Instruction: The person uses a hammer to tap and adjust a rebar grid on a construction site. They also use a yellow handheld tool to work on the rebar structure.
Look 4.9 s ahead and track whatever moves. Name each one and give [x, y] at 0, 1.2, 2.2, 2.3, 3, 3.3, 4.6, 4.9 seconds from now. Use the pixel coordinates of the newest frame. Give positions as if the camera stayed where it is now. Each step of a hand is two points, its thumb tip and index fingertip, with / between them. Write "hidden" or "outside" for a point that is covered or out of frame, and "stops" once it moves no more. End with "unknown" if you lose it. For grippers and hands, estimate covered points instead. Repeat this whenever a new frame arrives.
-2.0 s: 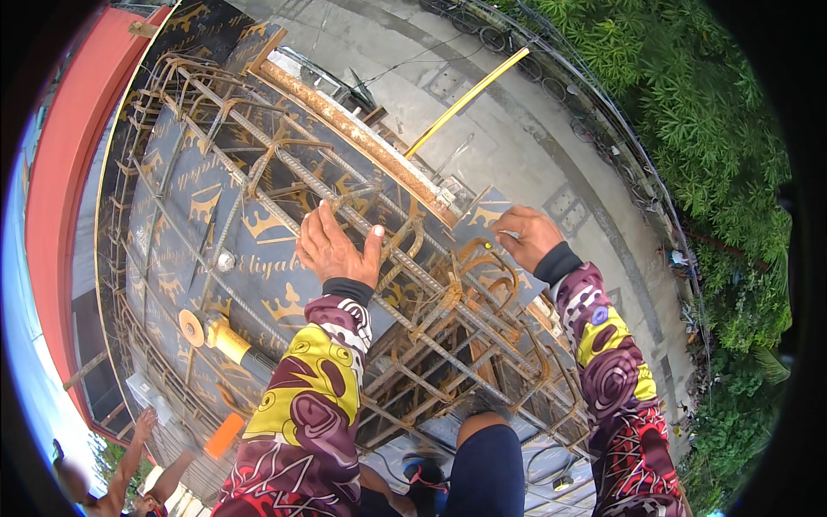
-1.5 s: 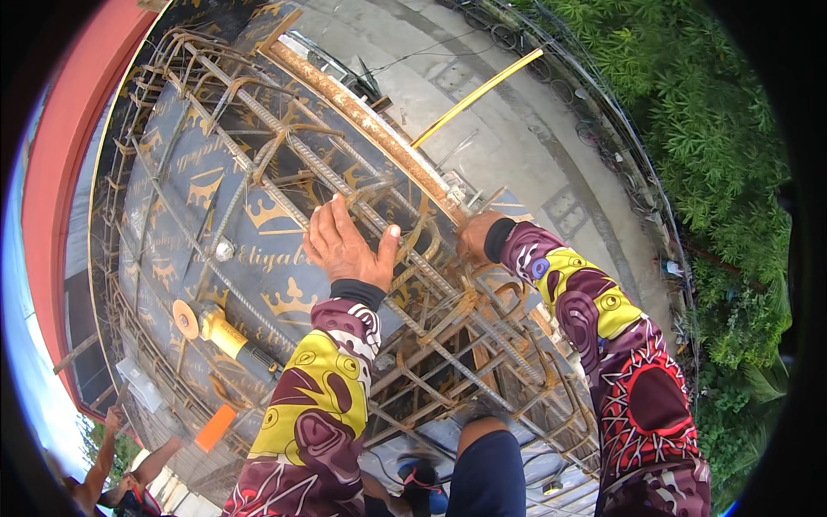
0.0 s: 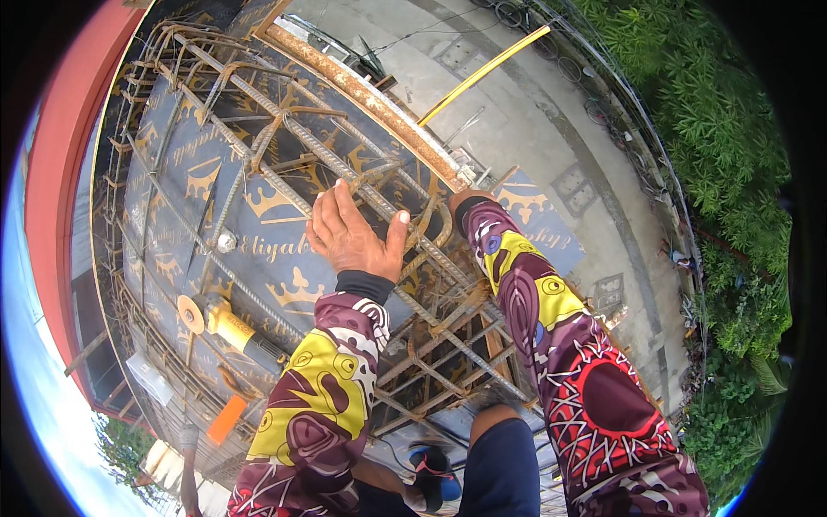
yellow angle grinder: [233, 330] [233, 330] [233, 318] [232, 318] [224, 335] [149, 434] outside outside
left hand: [404, 214]/[338, 183] [406, 210]/[341, 176] [271, 321]/[251, 329] [272, 313]/[256, 319] [257, 326]/[249, 320] [182, 418]/[177, 397] outside outside
right hand: [462, 216]/[462, 209] [529, 208]/[531, 185] [553, 465]/[558, 458] [559, 468]/[565, 461] [576, 469]/[583, 465] [457, 501]/[471, 484] outside outside

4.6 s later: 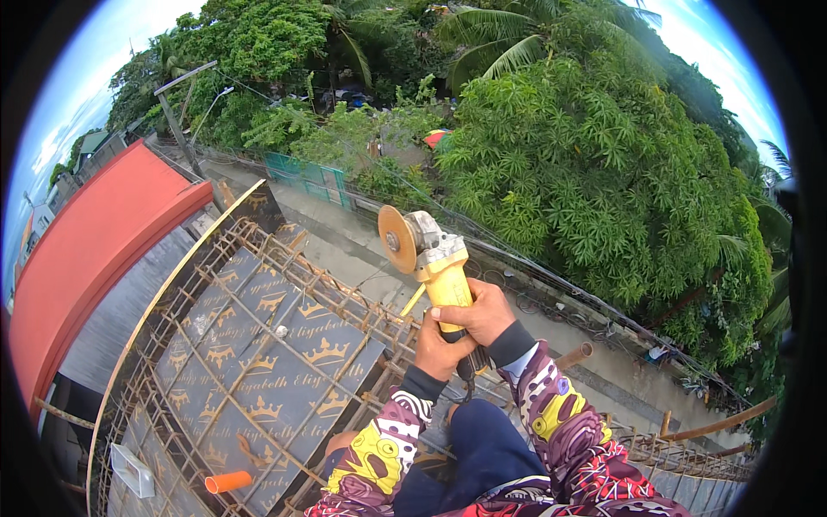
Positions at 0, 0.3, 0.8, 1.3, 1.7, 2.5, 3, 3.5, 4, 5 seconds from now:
yellow angle grinder: [443, 278] [418, 289] [418, 295] [428, 294] [429, 294] [472, 306] [468, 301] [458, 306] [471, 307] [491, 319]
left hand: [473, 334]/[456, 303] [436, 298]/[437, 287] [423, 296]/[438, 299] [434, 299]/[449, 301] [441, 299]/[453, 301] [458, 299]/[466, 304] [476, 308]/[478, 309] [473, 311]/[476, 312] [491, 314]/[488, 311] [505, 344]/[493, 341]
right hand: [433, 310]/[438, 296] [456, 300]/[455, 294] [468, 354]/[466, 331] [476, 354]/[474, 335] [477, 354]/[478, 342] [482, 357]/[478, 362] [498, 360]/[496, 363] [499, 363]/[495, 353] [501, 357]/[512, 331] [494, 361]/[502, 342]

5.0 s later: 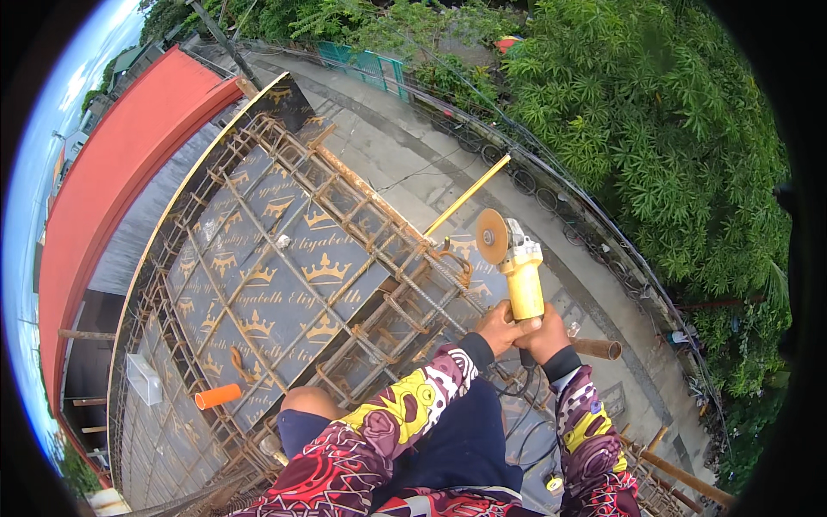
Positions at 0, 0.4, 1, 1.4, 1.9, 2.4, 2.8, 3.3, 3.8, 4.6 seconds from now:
yellow angle grinder: [523, 284] [489, 254] [465, 252] [460, 248] [460, 248] [462, 252] [461, 251] [481, 223] [466, 242] [462, 252]
left hand: [532, 319]/[520, 305] [398, 321]/[367, 302] [408, 353]/[366, 310] unknown
right hand: [513, 333]/[530, 311] [498, 293]/[510, 275] [478, 279]/[485, 269] [474, 274]/[477, 266] [475, 275]/[479, 268] [477, 277]/[482, 269] [475, 277]/[479, 269] [488, 259]/[499, 246] [480, 273]/[488, 259] [475, 278]/[483, 269]

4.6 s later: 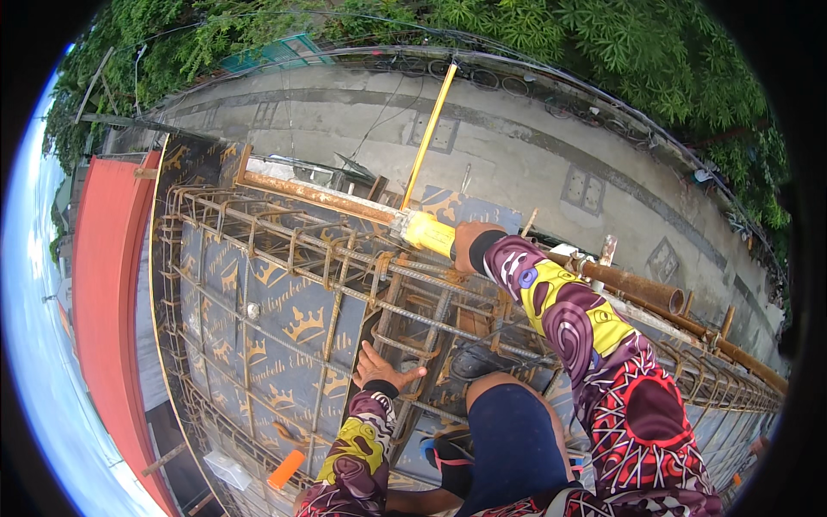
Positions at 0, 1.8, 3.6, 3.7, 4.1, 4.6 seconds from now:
yellow angle grinder: [433, 235] [431, 234] [506, 264] stops
right hand: [462, 264]/[468, 242] [464, 261]/[469, 241] [540, 299]/[540, 270] [541, 299]/[542, 269] [540, 294]/[541, 265] [538, 292]/[539, 267]

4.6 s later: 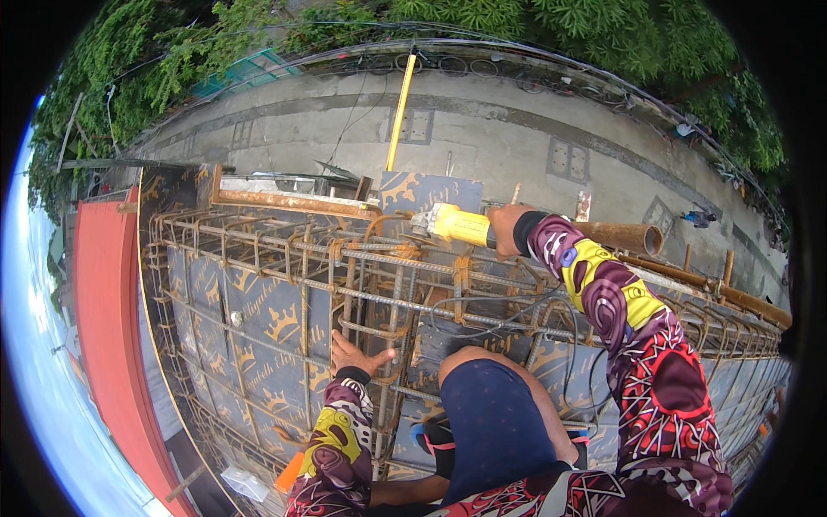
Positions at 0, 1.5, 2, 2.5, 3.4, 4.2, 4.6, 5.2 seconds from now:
left hand: [395, 352]/[331, 332] [311, 506]/[290, 481] [304, 509]/[292, 488] [299, 509]/[293, 490] stops

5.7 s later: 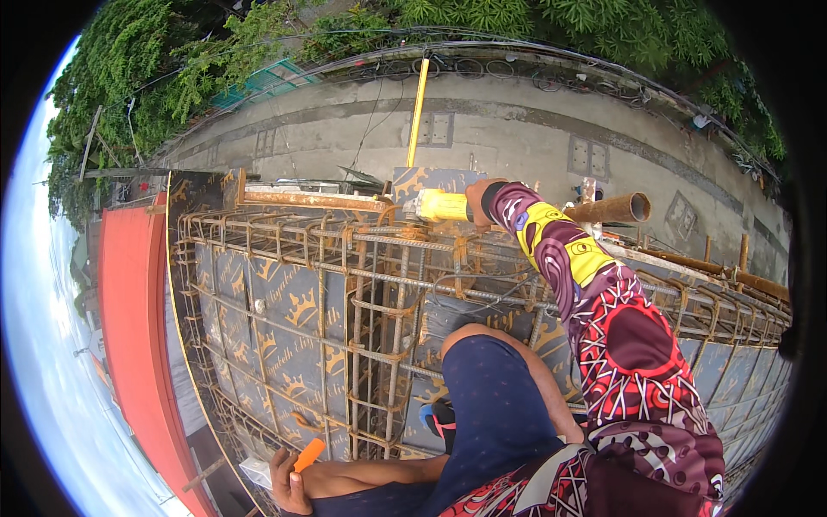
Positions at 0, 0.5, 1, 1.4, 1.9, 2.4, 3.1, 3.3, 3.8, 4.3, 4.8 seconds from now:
yellow angle grinder: [447, 206] [449, 205] [450, 207] [452, 206] [450, 206] [445, 205] [450, 206] [451, 206] [454, 206] [453, 200] [464, 201]
right hand: [488, 225]/[484, 208] [488, 231]/[485, 205] [489, 231]/[487, 206] [492, 232]/[491, 207] [489, 231]/[487, 209] [487, 227]/[483, 210] [488, 232]/[486, 208] [489, 232]/[488, 208] [494, 232]/[491, 208] [490, 231]/[489, 204] [505, 227]/[500, 202]

